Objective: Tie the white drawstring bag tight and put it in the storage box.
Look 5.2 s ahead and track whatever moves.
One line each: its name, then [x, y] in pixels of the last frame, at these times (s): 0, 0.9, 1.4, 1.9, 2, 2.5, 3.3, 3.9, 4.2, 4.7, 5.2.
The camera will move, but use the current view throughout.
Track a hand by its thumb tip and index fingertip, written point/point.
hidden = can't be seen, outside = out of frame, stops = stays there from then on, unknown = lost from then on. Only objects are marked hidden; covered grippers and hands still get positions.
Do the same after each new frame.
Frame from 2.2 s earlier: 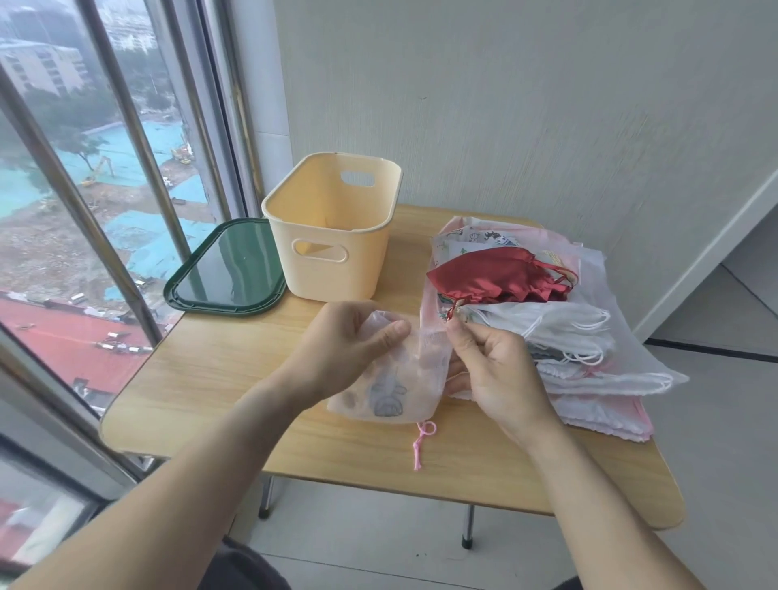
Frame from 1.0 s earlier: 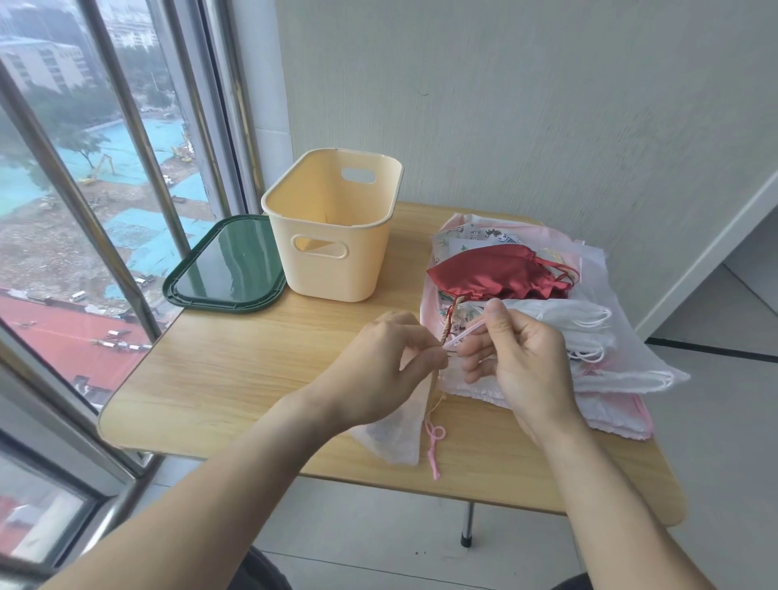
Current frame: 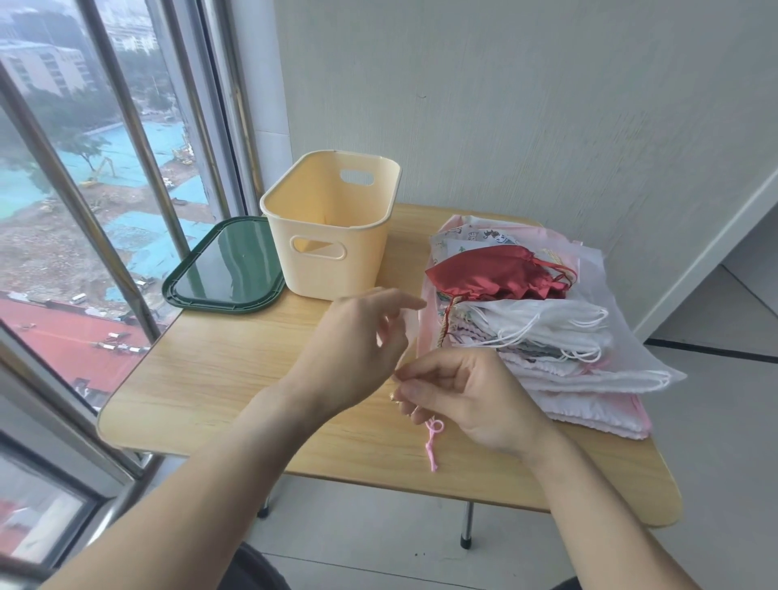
small translucent white drawstring bag: [409, 382] [419, 369] [432, 401] [428, 388] [424, 387] [421, 382] [433, 394] [438, 398] [440, 402] [417, 417] [407, 420]
left hand: [402, 320]/[428, 306] [429, 318]/[443, 308] [439, 319]/[443, 323] [425, 328]/[417, 342] [427, 330]/[422, 346] [415, 329]/[422, 348] [432, 334]/[431, 344] [426, 341]/[445, 337] [447, 342]/[447, 363] [454, 345]/[460, 383] [438, 381]/[426, 385]
right hand: [402, 387]/[395, 377] [449, 313]/[447, 312] [437, 341]/[429, 337] [421, 343]/[435, 321] [427, 341]/[438, 318] [428, 333]/[434, 330] [442, 342]/[439, 356] [454, 331]/[452, 323] [465, 320]/[468, 312] [479, 315]/[485, 308] [471, 311]/[472, 310]

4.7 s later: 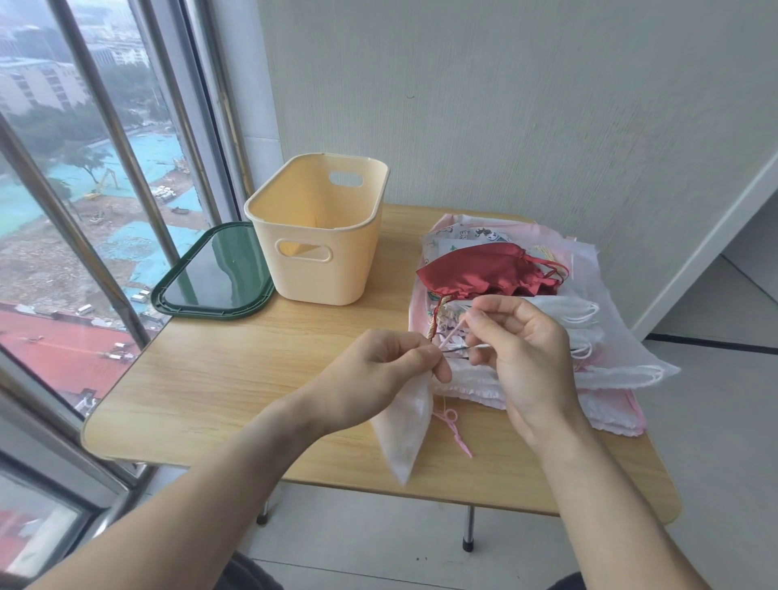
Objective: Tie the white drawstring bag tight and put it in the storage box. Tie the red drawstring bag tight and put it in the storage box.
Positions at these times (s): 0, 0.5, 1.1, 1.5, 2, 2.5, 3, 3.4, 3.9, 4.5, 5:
small translucent white drawstring bag: [404, 420] [394, 422] [290, 164] [346, 227] hidden hidden hidden hidden hidden hidden hidden
red satin drawstring bag with gold tassels: [486, 271] [486, 271] [486, 271] [486, 271] [486, 271] [485, 269] [460, 265] [434, 312] [420, 348] [408, 348] [414, 352]
left hand: [439, 345]/[446, 383] [424, 382]/[413, 386] [289, 109]/[296, 121] [335, 214]/[340, 221] [370, 139]/[383, 134] [450, 315]/[479, 291] [416, 253]/[428, 245] [403, 288]/[403, 291] [377, 340]/[360, 346] [341, 320]/[330, 339] [292, 266]/[301, 299]
right hand: [466, 314]/[471, 307] [457, 310]/[458, 309] [433, 321]/[437, 311] [423, 325]/[425, 313] [485, 298]/[485, 292] [533, 316]/[534, 306] [508, 315]/[508, 315] [452, 342]/[465, 307] [482, 325]/[503, 367] [494, 357]/[492, 356] [513, 336]/[529, 378]

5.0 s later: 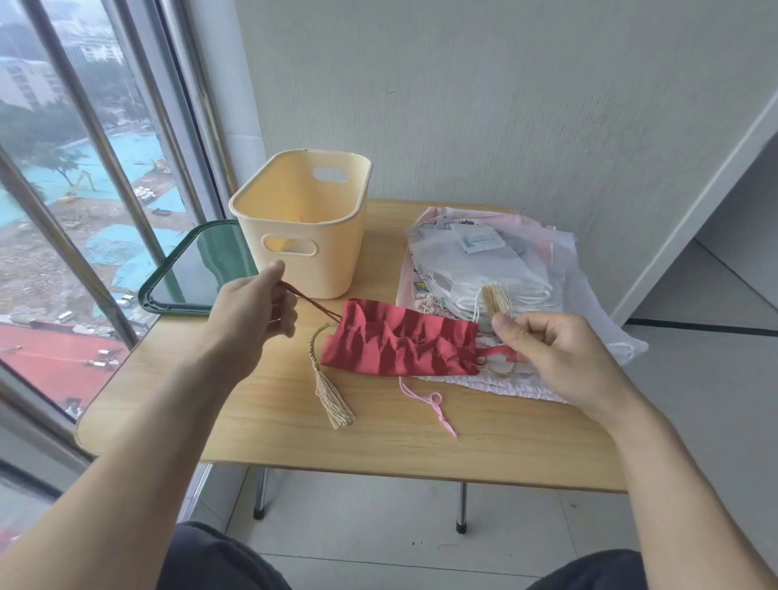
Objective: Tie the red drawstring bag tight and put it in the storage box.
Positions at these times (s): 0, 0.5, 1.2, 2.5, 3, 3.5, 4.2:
red satin drawstring bag with gold tassels: [401, 339] [374, 340] [377, 365] [373, 353] [382, 349] [385, 346] [391, 364]
left hand: [280, 261]/[290, 293] [322, 286]/[303, 316] [353, 330]/[329, 355] [353, 334]/[327, 358] [316, 305]/[301, 331] [311, 317]/[288, 341] [402, 313]/[393, 296]
right hand: [493, 320]/[511, 360] [516, 303]/[511, 305] [457, 412]/[441, 388] [487, 312]/[505, 321] [491, 325]/[503, 326] [463, 380]/[470, 381] [433, 321]/[440, 346]

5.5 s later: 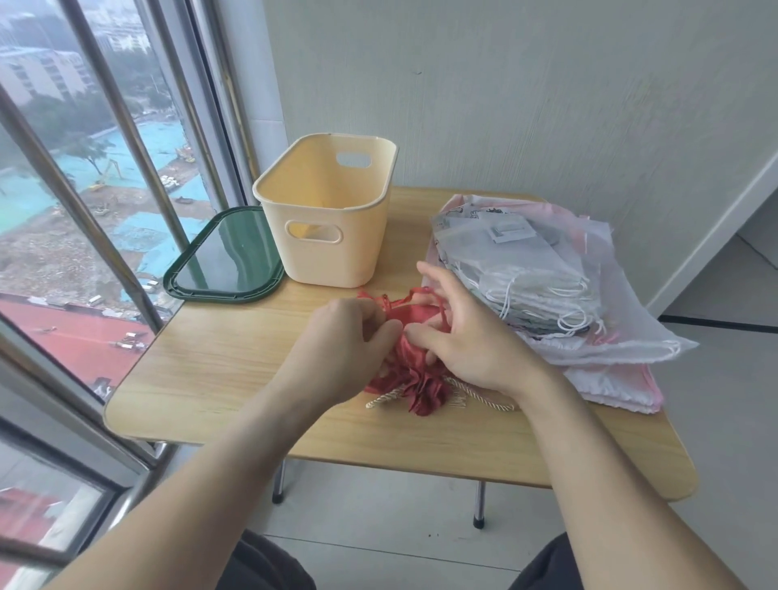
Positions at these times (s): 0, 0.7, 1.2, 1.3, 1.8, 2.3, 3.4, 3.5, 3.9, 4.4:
red satin drawstring bag with gold tassels: [411, 353] [423, 349] [423, 321] [426, 312] [416, 348] [420, 381] [415, 385] [432, 386] [421, 387] [393, 379]
left hand: [394, 322]/[382, 347] [396, 324]/[393, 340] [399, 331]/[395, 348] [400, 331]/[394, 349] [400, 296]/[397, 313] [432, 328]/[421, 342] [424, 325]/[421, 315] [434, 348]/[431, 340] [426, 342]/[401, 371] [429, 347]/[398, 385]
right hand: [407, 326]/[414, 262] [462, 334]/[487, 391] [452, 307]/[461, 329] [449, 300]/[454, 308] [443, 310]/[432, 328] [429, 341]/[429, 381] [412, 357]/[418, 389] [412, 362]/[418, 389] [418, 367]/[420, 385] [406, 352]/[400, 365]

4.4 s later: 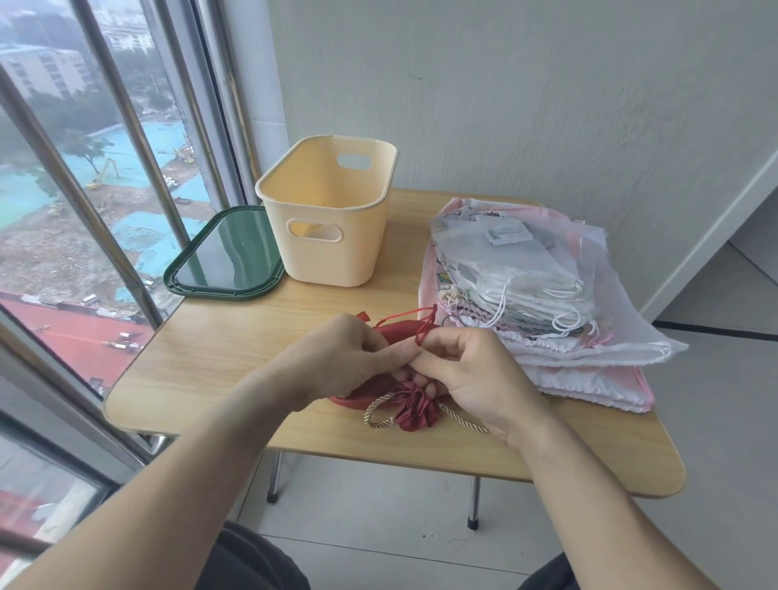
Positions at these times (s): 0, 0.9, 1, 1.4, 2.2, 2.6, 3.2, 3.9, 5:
red satin drawstring bag with gold tassels: [391, 375] [422, 361] [423, 360] [404, 359] [404, 361] [404, 358] [399, 349] [386, 337] [379, 345]
left hand: [427, 344]/[396, 381] [425, 336]/[440, 333] [425, 332]/[434, 336] [411, 364]/[377, 366] [417, 350]/[400, 354] [417, 336]/[408, 355] [404, 329]/[402, 349] [379, 336]/[377, 347] [353, 350]/[340, 368]
right hand: [404, 349]/[398, 361] [429, 326]/[420, 329] [432, 331]/[424, 315] [434, 379]/[428, 346] [412, 368]/[426, 348] [420, 343]/[420, 340] [442, 325]/[433, 346] [512, 286]/[523, 316] [420, 364]/[418, 368]

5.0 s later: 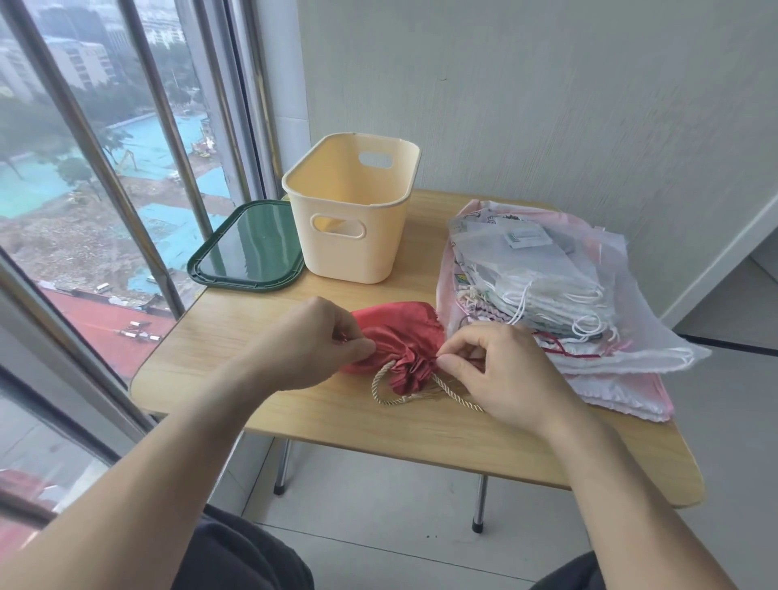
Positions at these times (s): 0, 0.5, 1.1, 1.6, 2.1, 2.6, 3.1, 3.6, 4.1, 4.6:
red satin drawstring bag with gold tassels: [399, 341] [414, 336] [413, 338] [423, 347] [420, 345] [420, 351] [428, 370] [428, 369] [423, 355] [425, 352]
left hand: [373, 345]/[360, 362] [404, 300]/[407, 340] [432, 355]/[414, 382] [431, 361]/[429, 385] [427, 361]/[417, 384] [430, 369]/[412, 394] [419, 360]/[417, 357] [428, 338]/[414, 360] [428, 348]/[407, 357] [432, 346]/[402, 352]
right hand: [439, 362]/[437, 365] [420, 385]/[427, 396] [438, 349]/[439, 364] [440, 373]/[438, 361] [420, 377]/[434, 383] [412, 390]/[433, 393] [441, 363]/[439, 375] [428, 330]/[432, 335] [420, 370]/[421, 369] [420, 368]/[433, 373]

